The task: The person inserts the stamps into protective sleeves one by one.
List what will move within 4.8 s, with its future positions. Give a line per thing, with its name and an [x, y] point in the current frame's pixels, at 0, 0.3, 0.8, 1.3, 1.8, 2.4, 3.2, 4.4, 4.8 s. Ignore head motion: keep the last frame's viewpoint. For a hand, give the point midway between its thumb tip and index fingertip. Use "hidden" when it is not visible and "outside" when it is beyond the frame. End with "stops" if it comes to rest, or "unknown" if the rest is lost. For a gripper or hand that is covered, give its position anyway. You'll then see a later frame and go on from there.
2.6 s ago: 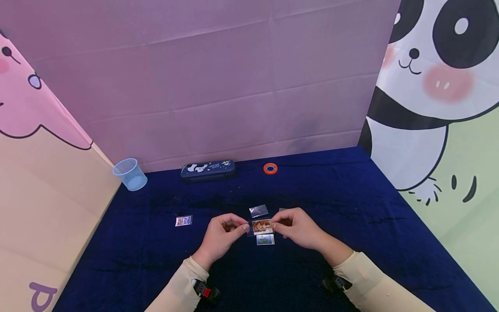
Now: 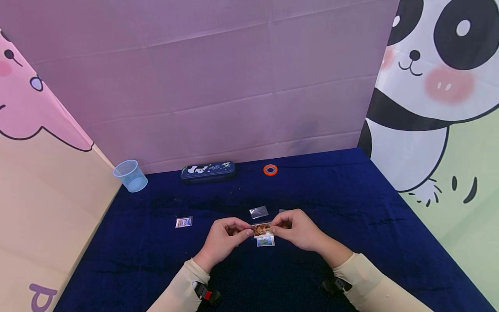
brown picture stamp: [262, 230] [261, 230] [263, 230] [263, 230] [256, 223] [235, 214] [223, 218] stops
clear plastic sleeve: [260, 230] [260, 230] [262, 230] [262, 230] [255, 223] [234, 214] [223, 218] stops
left hand: [261, 227] [260, 227] [260, 226] [261, 227] [253, 220] [233, 211] [224, 212] stops

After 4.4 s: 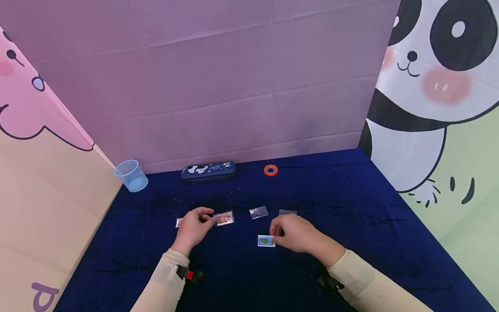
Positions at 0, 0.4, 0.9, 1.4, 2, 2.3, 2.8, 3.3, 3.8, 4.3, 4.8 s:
blue and green stamp: [266, 241] [265, 241] [273, 232] [288, 207] [301, 199] [303, 198] [303, 198] [301, 199] [296, 203] [287, 212] [280, 220]
left hand: [226, 213] [227, 212] [231, 211] [238, 207] [257, 207] [264, 206] [265, 210] [265, 208] [257, 208] [259, 216] [258, 220]
right hand: [281, 236] [280, 236] [287, 228] [302, 206] [315, 198] [317, 197] [317, 197] [315, 199] [310, 202] [301, 208] [294, 215]

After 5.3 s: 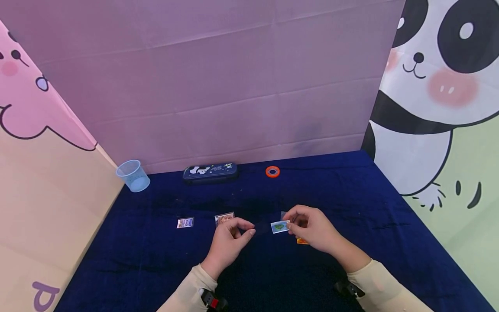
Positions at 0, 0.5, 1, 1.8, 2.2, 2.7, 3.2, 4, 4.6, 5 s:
blue and green stamp: [279, 227] [278, 226] [278, 227] [276, 223] [275, 227] [275, 229] [276, 230] [275, 231] [273, 233] [272, 235]
right hand: [293, 221] [294, 220] [292, 221] [292, 221] [290, 224] [291, 226] [291, 227] [290, 228] [288, 230] [287, 232]

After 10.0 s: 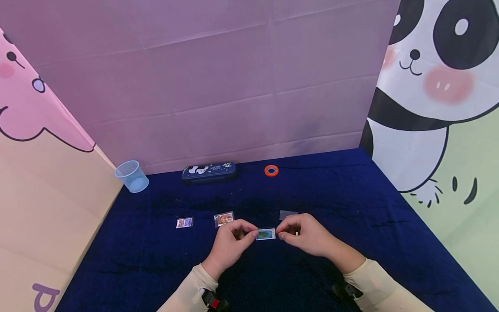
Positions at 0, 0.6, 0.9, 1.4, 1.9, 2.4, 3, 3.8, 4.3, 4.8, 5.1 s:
blue and green stamp: [266, 234] [260, 226] [256, 221] [257, 218] [258, 221] [259, 222] [258, 222] [260, 222] [260, 222] hidden hidden
clear plastic sleeve: [265, 234] [260, 226] [256, 221] [257, 218] [258, 221] [259, 222] [258, 222] [260, 222] [260, 222] hidden hidden
yellow and orange stamp: hidden [303, 238] [303, 238] [303, 238] [303, 238] [303, 237] [303, 237] [305, 234] [308, 222] [311, 202] [316, 195]
left hand: [267, 229] [262, 221] [259, 215] [260, 214] [261, 216] [262, 217] [261, 217] [262, 216] [270, 214] [286, 214] [295, 215]
right hand: [287, 232] [294, 223] [298, 222] [308, 222] [312, 231] [314, 235] [314, 235] [315, 232] [315, 219] [321, 200] [326, 194]

